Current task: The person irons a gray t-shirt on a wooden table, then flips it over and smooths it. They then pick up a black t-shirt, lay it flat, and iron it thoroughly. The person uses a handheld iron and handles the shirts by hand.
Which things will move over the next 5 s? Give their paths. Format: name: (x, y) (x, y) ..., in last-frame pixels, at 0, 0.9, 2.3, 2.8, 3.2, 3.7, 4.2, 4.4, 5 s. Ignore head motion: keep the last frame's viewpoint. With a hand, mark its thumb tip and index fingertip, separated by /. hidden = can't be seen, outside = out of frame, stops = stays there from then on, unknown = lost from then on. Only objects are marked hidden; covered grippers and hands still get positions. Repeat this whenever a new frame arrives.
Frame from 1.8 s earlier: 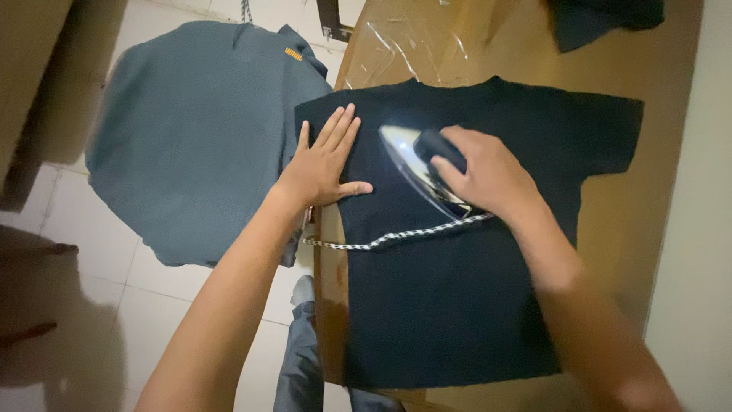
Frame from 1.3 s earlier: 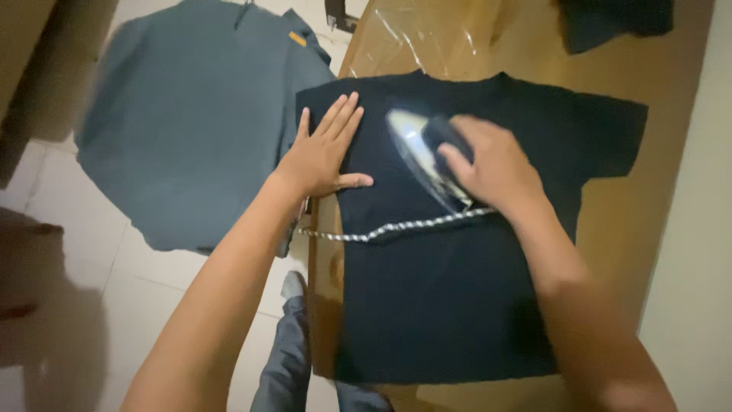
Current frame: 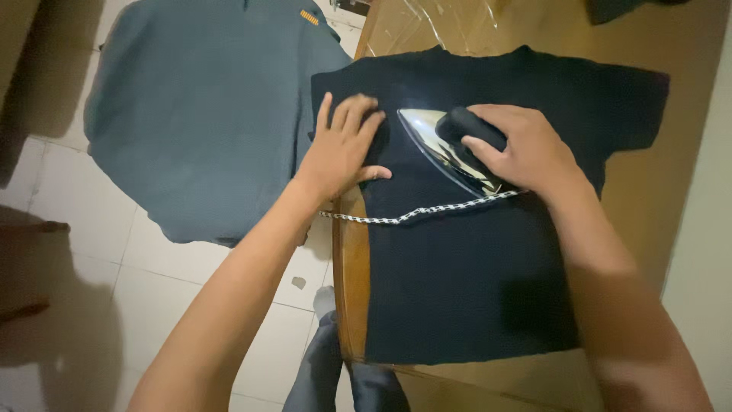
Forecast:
chrome iron with black handle: (457, 149) (470, 144) (464, 171) (460, 188) (463, 179) (462, 195) (464, 197) (467, 190) (464, 190)
left hand: (388, 179)/(374, 110) (394, 205)/(382, 133) (384, 240)/(377, 147) (384, 241)/(374, 147) (383, 239)/(373, 144) (383, 241)/(372, 143) (383, 238)/(373, 145) (382, 233)/(372, 149) (381, 237)/(377, 156)
right hand: (467, 137)/(471, 105) (472, 141)/(470, 109) (470, 174)/(454, 149) (472, 188)/(455, 167) (471, 184)/(457, 162) (472, 194)/(454, 169) (472, 194)/(460, 170) stops

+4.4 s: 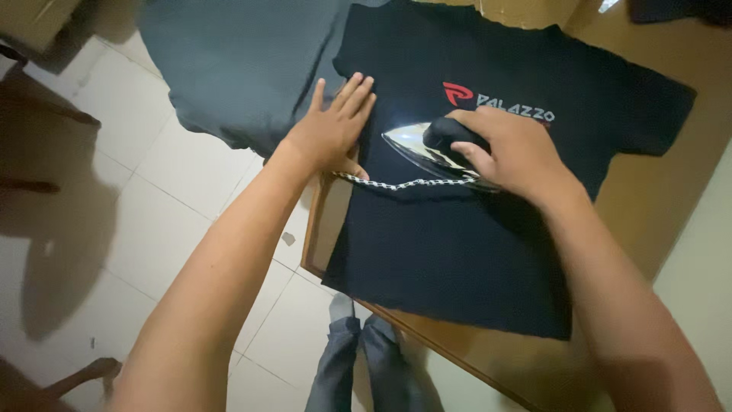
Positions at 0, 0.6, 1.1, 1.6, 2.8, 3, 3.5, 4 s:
chrome iron with black handle: (448, 149) (445, 147) (447, 163) (449, 158) (450, 171) (450, 178) (444, 179) (438, 198)
left hand: (358, 185)/(371, 95) (356, 188)/(374, 104) (361, 206)/(377, 110) (361, 206)/(376, 109) (368, 204)/(370, 120) (369, 209)/(380, 140) (358, 235)/(378, 138) (358, 237)/(375, 138)
right hand: (455, 148)/(448, 120) (454, 152)/(448, 123) (459, 159)/(448, 132) (459, 157)/(450, 132) (456, 168)/(452, 148) (456, 170)/(451, 151) (453, 180)/(446, 159) (446, 199)/(438, 177)

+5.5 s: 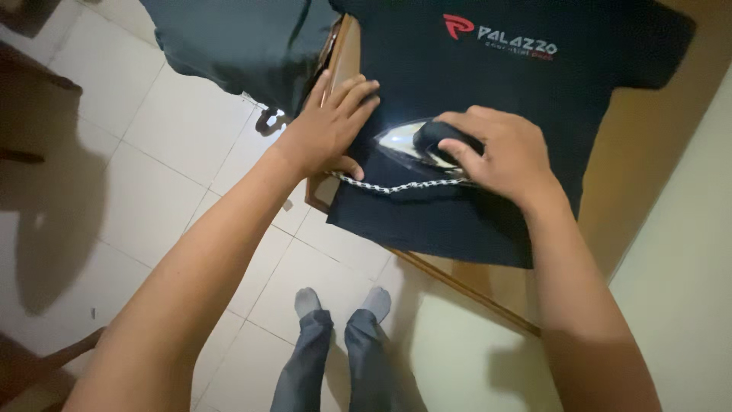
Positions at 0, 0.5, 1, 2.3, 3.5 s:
chrome iron with black handle: (439, 149) (432, 142) (432, 169) (443, 176) (428, 133)
left hand: (359, 182)/(374, 96) (352, 197)/(373, 100) (349, 198)/(373, 97) (371, 184)/(369, 98) (360, 80)/(362, 56)
right hand: (443, 145)/(440, 120) (439, 144)/(434, 120) (434, 170)/(426, 148) (454, 172)/(457, 149) (442, 112)/(464, 113)

